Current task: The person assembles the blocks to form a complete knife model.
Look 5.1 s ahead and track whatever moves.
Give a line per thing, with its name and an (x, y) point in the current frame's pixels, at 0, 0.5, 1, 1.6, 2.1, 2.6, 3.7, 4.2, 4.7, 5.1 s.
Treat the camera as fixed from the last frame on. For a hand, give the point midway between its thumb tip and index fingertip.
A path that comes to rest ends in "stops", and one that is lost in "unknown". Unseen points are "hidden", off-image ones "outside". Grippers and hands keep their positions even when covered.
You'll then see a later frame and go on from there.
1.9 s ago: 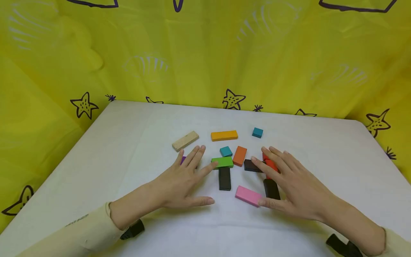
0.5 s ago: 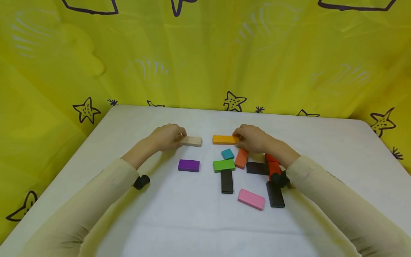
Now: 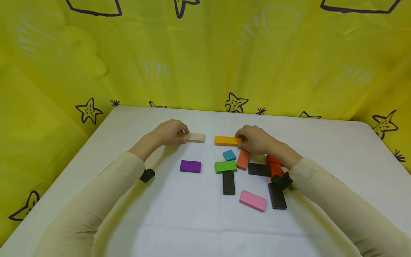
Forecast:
long yellow block: (228, 141) (221, 139) (218, 139) stops
orange block: (243, 160) (243, 160) (243, 160) (243, 160) (243, 160) (244, 159) (247, 161) (245, 147) (242, 142) (240, 141)
right hand: (240, 142) (233, 140) (229, 140) (228, 141) (234, 141) (247, 155) (256, 161) (254, 148) (250, 142) (248, 142)

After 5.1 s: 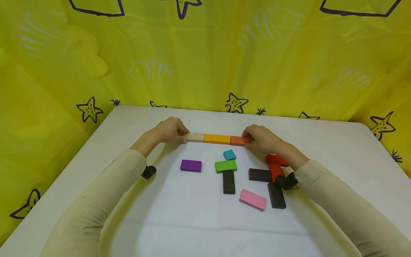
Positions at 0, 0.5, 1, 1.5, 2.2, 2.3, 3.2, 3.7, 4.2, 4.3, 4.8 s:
red block: (277, 159) (277, 159) (277, 159) (278, 159) (278, 159) (278, 159) (275, 157) (268, 150) (261, 147) (260, 146) (258, 144)
right hand: (248, 142) (248, 142) (254, 143) (268, 155) (283, 160) (285, 161) (284, 161) (276, 153) (270, 149) (269, 149) (267, 146)

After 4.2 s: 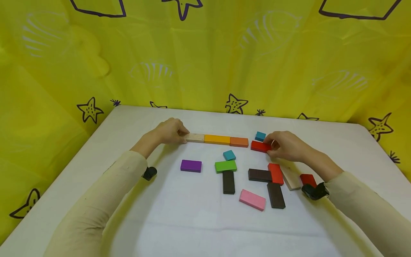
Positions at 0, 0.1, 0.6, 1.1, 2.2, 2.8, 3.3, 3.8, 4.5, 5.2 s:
purple block: (191, 166) (191, 166) (191, 166) (191, 166) (191, 166) (191, 166) (191, 166) (197, 166) (217, 155) (242, 150)
right hand: (269, 150) (269, 149) (267, 147) (266, 145) (216, 162) (200, 168) (199, 168) (206, 167) (228, 160) (254, 156)

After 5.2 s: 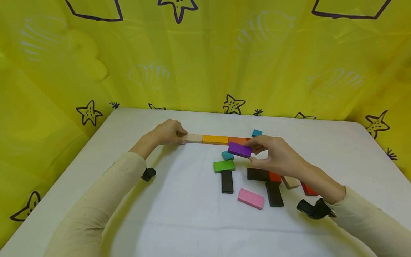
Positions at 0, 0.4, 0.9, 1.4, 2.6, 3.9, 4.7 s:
purple block: (240, 150) (256, 146) (272, 142) (282, 141) (275, 145) stops
right hand: (251, 155) (267, 151) (283, 147) (293, 146) (285, 148) (262, 148) (232, 164)

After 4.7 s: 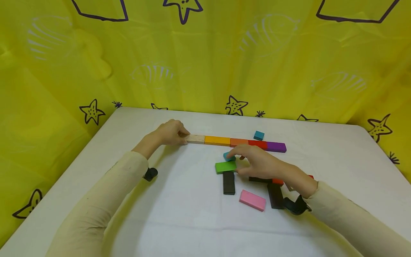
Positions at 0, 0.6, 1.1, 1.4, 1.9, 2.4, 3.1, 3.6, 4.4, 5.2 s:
green block: (226, 167) (226, 167) (231, 171) (238, 173) (237, 167) (234, 158) (233, 153) (231, 152) stops
small teal square block: (229, 156) (233, 160) (244, 165) (249, 166) stops
right hand: (234, 165) (232, 168) (239, 174) (245, 176) (245, 169) (242, 160) (240, 157) (239, 155) (238, 152) (236, 152)

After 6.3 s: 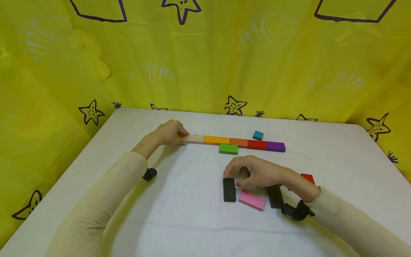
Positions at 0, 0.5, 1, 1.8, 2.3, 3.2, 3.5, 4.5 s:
black block: (229, 190) (229, 191) (222, 191) (225, 181) (235, 169) (251, 151) (251, 153) (247, 152)
right hand: (235, 182) (234, 186) (231, 190) (235, 182) (245, 171) (261, 154) (260, 156) (255, 156)

